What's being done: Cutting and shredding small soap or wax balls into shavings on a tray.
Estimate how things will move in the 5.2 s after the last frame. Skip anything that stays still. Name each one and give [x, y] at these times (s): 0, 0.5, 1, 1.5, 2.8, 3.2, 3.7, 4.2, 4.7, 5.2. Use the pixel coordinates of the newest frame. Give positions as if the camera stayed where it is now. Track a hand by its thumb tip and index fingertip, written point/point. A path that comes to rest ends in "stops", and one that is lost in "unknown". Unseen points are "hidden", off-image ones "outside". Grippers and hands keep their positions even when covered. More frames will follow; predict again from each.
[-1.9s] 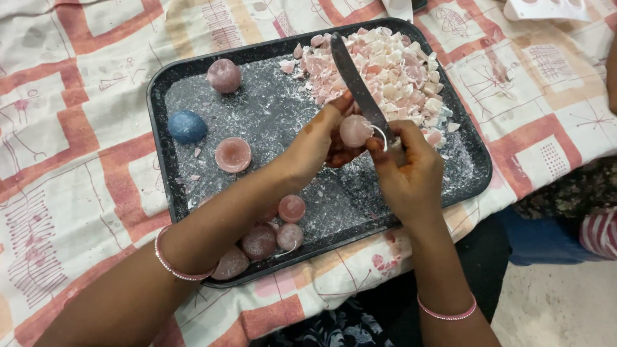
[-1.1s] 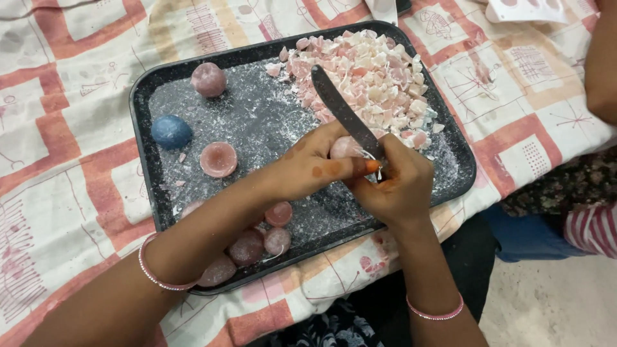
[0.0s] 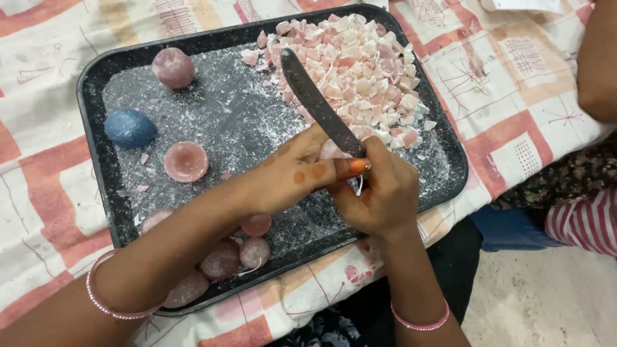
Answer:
table knife with cream handle: [339, 132] [368, 127] [363, 126] [487, 128] [361, 214] [451, 137] [359, 129] [356, 125] [356, 127] [346, 137]
pink wax ball with white wick: [335, 154] [335, 136] [342, 134] [334, 128] [318, 137] [315, 138] [325, 141] [333, 143] [334, 144] [332, 166]
left hand: [347, 163]/[364, 143] [349, 148]/[351, 119] [338, 141]/[358, 109] [341, 135]/[340, 124] [324, 147]/[332, 134] [324, 144]/[328, 136] [328, 158]/[335, 118] [340, 159]/[341, 121] [342, 162]/[340, 120] [350, 182]/[352, 136]
right hand: [330, 170]/[358, 149] [335, 152]/[366, 152] [345, 146]/[363, 153] [508, 108]/[479, 133] [379, 178]/[375, 206] [462, 122]/[455, 134] [381, 143]/[379, 136] [369, 146]/[367, 141] [370, 146]/[368, 147] [338, 173]/[359, 157]

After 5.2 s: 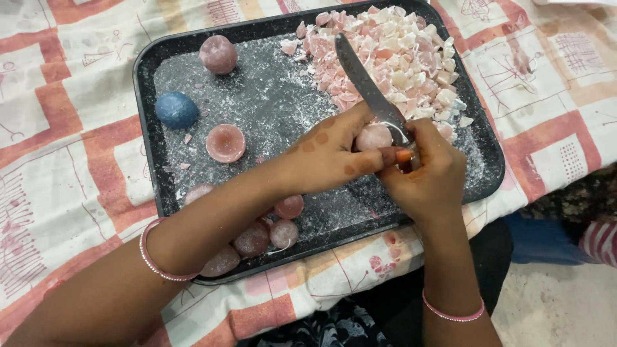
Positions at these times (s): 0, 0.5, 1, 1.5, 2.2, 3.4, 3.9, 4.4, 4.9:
table knife with cream handle: [389, 114] [441, 108] [432, 90] [442, 72] [433, 92] [414, 115] [410, 108] [400, 115] [399, 113]
pink wax ball with white wick: [373, 140] [355, 110] [358, 103] [371, 101] [360, 96] [388, 128] [389, 133] [385, 142] [385, 142]
left hand: [392, 154]/[395, 113] [381, 108]/[375, 108] [366, 115]/[366, 87] [376, 119]/[384, 81] [371, 88]/[370, 95] [391, 144]/[402, 111] [393, 153]/[397, 116] [390, 160]/[403, 113] [392, 160]/[401, 106]
right hand: [378, 148]/[400, 134] [426, 127]/[428, 134] [438, 118]/[429, 99] [441, 110]/[462, 72] [433, 117]/[443, 100] [376, 141]/[426, 108] [378, 134]/[418, 119] [378, 141]/[411, 152] [375, 146]/[411, 153]

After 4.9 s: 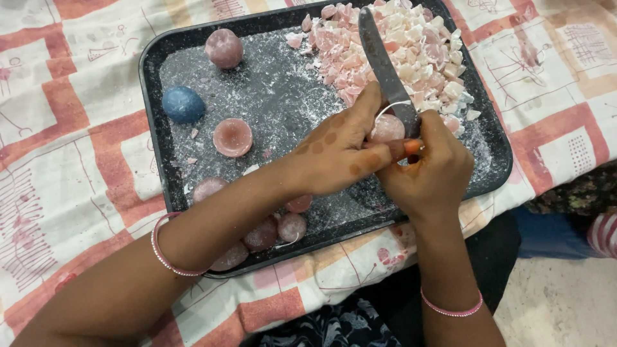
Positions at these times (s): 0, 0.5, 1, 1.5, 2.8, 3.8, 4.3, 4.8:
table knife with cream handle: [401, 102] [403, 105] [397, 105] [381, 110] [364, 107] [351, 104] [356, 103] [346, 103]
pink wax ball with white wick: [387, 131] [387, 134] [383, 135] [375, 139] [349, 119] [345, 117] [347, 117] [337, 114]
left hand: [394, 149]/[403, 94] [387, 161]/[406, 86] [385, 158]/[408, 95] [396, 128]/[406, 92] [328, 28]/[345, 78] [313, 24]/[336, 81] [315, 26]/[339, 79] [298, 24]/[329, 76]
right hand: [377, 136]/[413, 142] [375, 133]/[413, 146] [370, 144]/[406, 136] [351, 153]/[391, 140] [340, 130]/[369, 123] [339, 128]/[363, 123] [342, 135]/[352, 122] [335, 127]/[350, 119]

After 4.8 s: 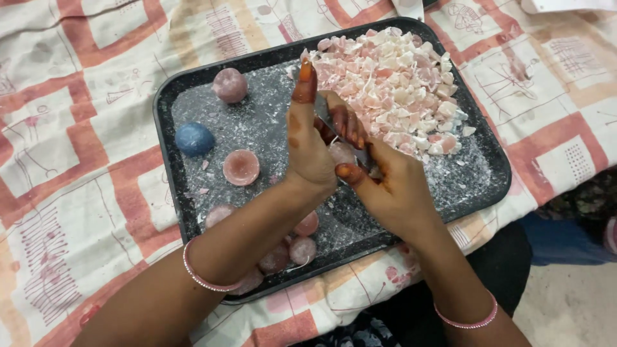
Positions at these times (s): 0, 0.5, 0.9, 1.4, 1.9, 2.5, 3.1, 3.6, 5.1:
table knife with cream handle: [349, 144] [346, 146] [347, 145] [349, 143] [362, 147] [411, 184] [395, 190] [416, 188] [401, 203]
pink wax ball with white wick: [341, 154] [339, 156] [342, 155] [345, 154] [353, 153] [409, 166] [397, 162] [427, 159] [404, 174]
left hand: [299, 79]/[331, 120] [292, 80]/[324, 123] [293, 78]/[328, 123] [296, 84]/[332, 125] [315, 80]/[341, 85] outside [392, 121]/[388, 135] [321, 73]/[347, 85] outside
right hand: [340, 167]/[354, 155] [339, 167]/[354, 159] [344, 164]/[363, 167] [348, 162]/[365, 168] [371, 151]/[368, 181] [445, 175]/[414, 206] [425, 171]/[393, 198] [450, 170]/[416, 196] [429, 182]/[400, 206]

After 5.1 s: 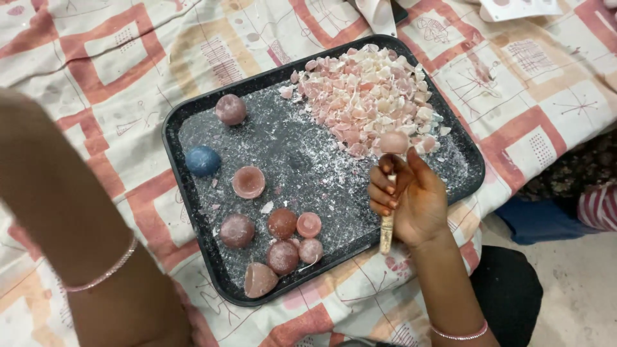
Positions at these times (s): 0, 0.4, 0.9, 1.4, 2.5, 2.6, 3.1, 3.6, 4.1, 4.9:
table knife with cream handle: [392, 169] [364, 109] [392, 94] [347, 127] [328, 120] [326, 119] [321, 127] [317, 117] [334, 136] [414, 155]
pink wax ball with white wick: [392, 144] [355, 131] [381, 114] [340, 143] [331, 138] [328, 137] [318, 142] [313, 137] [331, 127] [322, 182]
left hand: outside [369, 119]/[360, 117] [396, 116]/[388, 108] [333, 71]/[355, 104] [266, 66]/[297, 95] [274, 67]/[300, 79] [294, 73]/[319, 98] [296, 70]/[314, 105] [297, 49]/[334, 103] [316, 183]/[322, 159]
right hand: [413, 147]/[392, 171] [346, 150]/[358, 147] [379, 130]/[393, 125] [333, 151]/[346, 149] [326, 148]/[343, 148] [322, 143]/[339, 150] [318, 144]/[324, 145] [312, 141]/[319, 146] [353, 123]/[339, 163] [412, 170]/[409, 154]

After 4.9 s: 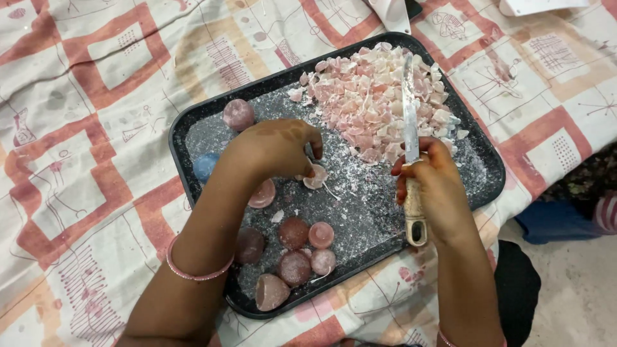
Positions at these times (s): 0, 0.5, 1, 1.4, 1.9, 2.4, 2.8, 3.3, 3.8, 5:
table knife with cream handle: [412, 149] [330, 149] [444, 158] [408, 168] [347, 165] [332, 164] [333, 163] [333, 162] [322, 165] [322, 162]
pink wax ball with white wick: [315, 176] [321, 174] [417, 175] [406, 175] stops
pink wax half-ball: hidden [295, 163] [302, 154] [315, 155] [314, 138] [310, 140] [312, 138] [315, 135] [304, 147] [304, 147]
left hand: [308, 178]/[315, 152] [289, 161]/[302, 141] [299, 165]/[297, 144] [318, 176]/[313, 150] [318, 147]/[301, 129] [311, 152]/[298, 132] [310, 147]/[300, 134] [309, 142]/[297, 133] [328, 67]/[298, 63] [343, 73]/[296, 78]
right hand: [409, 165]/[406, 148] [318, 176]/[339, 143] [418, 175]/[440, 159] [396, 182]/[411, 167] [352, 195]/[358, 155] [341, 193]/[346, 167] [341, 192]/[348, 169] [339, 192]/[344, 168] [332, 196]/[334, 170] [332, 184]/[348, 190]

